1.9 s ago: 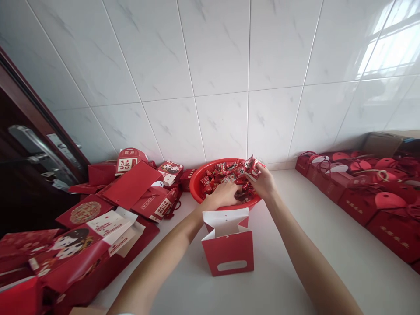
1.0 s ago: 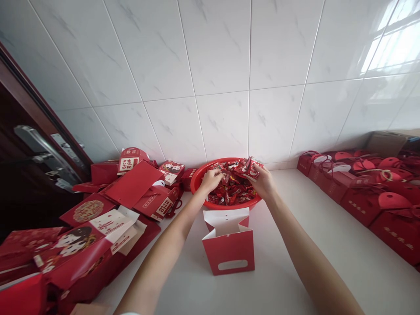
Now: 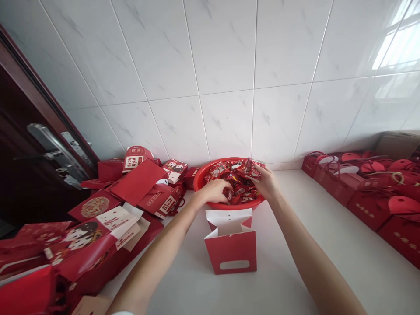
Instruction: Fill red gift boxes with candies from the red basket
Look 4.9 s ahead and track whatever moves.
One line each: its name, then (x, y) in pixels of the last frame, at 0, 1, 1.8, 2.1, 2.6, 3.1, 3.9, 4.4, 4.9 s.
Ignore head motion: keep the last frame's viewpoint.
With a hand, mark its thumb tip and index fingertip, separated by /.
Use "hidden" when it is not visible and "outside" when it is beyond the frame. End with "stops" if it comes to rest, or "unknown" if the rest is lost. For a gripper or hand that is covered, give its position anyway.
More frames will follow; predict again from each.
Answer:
left hand: (226, 202)/(234, 194) (221, 181)/(224, 179) (233, 191)/(233, 186) (227, 170)/(229, 166) (231, 173)/(239, 175) (222, 186)/(228, 186) (217, 171)/(223, 170) (213, 178)/(224, 173) (214, 195)/(223, 197)

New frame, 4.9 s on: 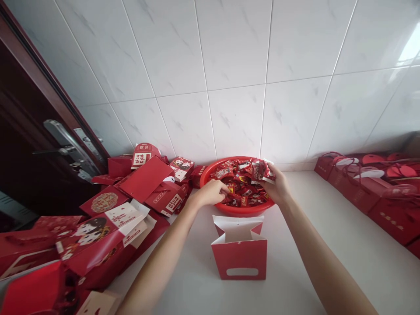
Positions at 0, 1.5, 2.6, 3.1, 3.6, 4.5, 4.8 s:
bunch of wrapped candies: (262, 171) (272, 171) (270, 169) (253, 188) (245, 191) (255, 195) (244, 201)
left hand: (221, 196)/(230, 198) (239, 182)/(246, 176) (249, 179)/(253, 169) (229, 186)/(226, 163) (236, 194)/(229, 176) (232, 233)/(234, 231) (230, 232)/(237, 221)
right hand: (264, 163)/(264, 163) (275, 160)/(276, 162) (274, 160)/(275, 162) (255, 175)/(251, 171) (247, 183)/(253, 175) (251, 192)/(257, 181) (238, 205)/(243, 189)

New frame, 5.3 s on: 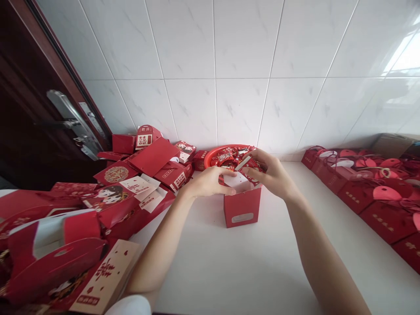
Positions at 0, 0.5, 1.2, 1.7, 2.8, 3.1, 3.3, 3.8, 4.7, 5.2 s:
bunch of wrapped candies: (247, 164) (245, 165) (239, 178) hidden hidden hidden hidden hidden hidden hidden
left hand: (236, 195)/(238, 176) (238, 194)/(239, 177) (237, 193)/(242, 178) (237, 194)/(240, 176) (238, 195)/(242, 175) (239, 200)/(246, 180) stops
right hand: (241, 168)/(243, 165) (242, 165)/(243, 162) (234, 182)/(238, 178) (246, 165)/(247, 164) (240, 191)/(246, 200) (229, 212)/(248, 197) (230, 219)/(235, 206) (223, 212)/(229, 192) (232, 219)/(228, 211) (237, 229)/(226, 209)

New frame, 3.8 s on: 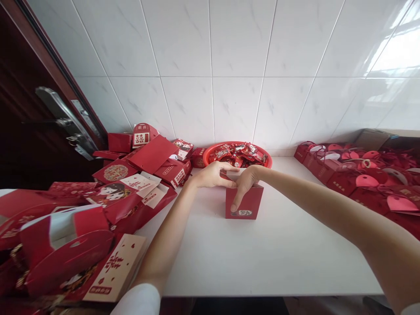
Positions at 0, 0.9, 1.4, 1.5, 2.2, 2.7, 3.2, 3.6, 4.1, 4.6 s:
red gift box with window: (243, 200) (244, 200) (244, 200) (243, 200) (244, 199) (247, 196) (254, 198) stops
left hand: (240, 189)/(242, 173) (239, 188)/(242, 173) (240, 189)/(242, 173) (240, 189)/(242, 173) (240, 188)/(244, 173) (242, 183)/(247, 173) (245, 180)/(249, 173) (246, 178)/(250, 177) (249, 179)/(251, 175) (250, 179)/(249, 177)
right hand: (225, 202)/(229, 185) (234, 207)/(229, 202) (239, 215)/(227, 201) (238, 215)/(227, 201) (239, 196)/(237, 187) (255, 186)/(251, 175) (262, 181)/(261, 183) (274, 173)/(259, 177) (268, 177)/(262, 177) (268, 179)/(263, 181)

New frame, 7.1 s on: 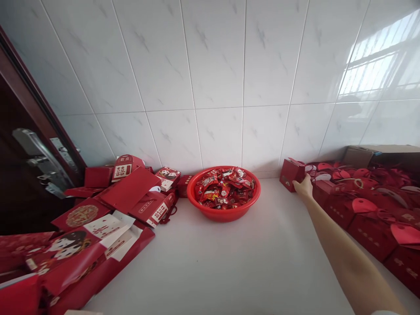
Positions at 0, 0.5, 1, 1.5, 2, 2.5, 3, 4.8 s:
round-topped red gift box with cord handles: outside outside outside outside outside (141, 272) (226, 238) (228, 246)
right hand: (292, 181)/(298, 172) (282, 185)/(282, 179) (274, 196)/(274, 196) (260, 226)/(261, 228) (263, 226)/(263, 230) (263, 226)/(262, 229) (260, 225)/(258, 227) (239, 192)/(234, 195)

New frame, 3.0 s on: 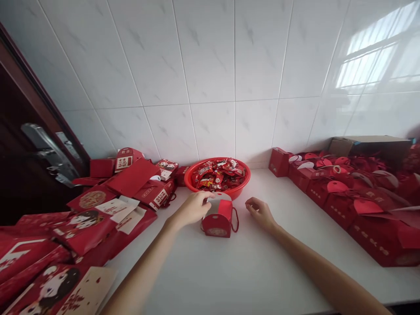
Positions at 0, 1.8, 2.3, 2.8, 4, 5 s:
right hand: (247, 205)/(246, 207) (230, 178)/(225, 180) (215, 190)/(216, 187) (230, 162)/(231, 165) stops

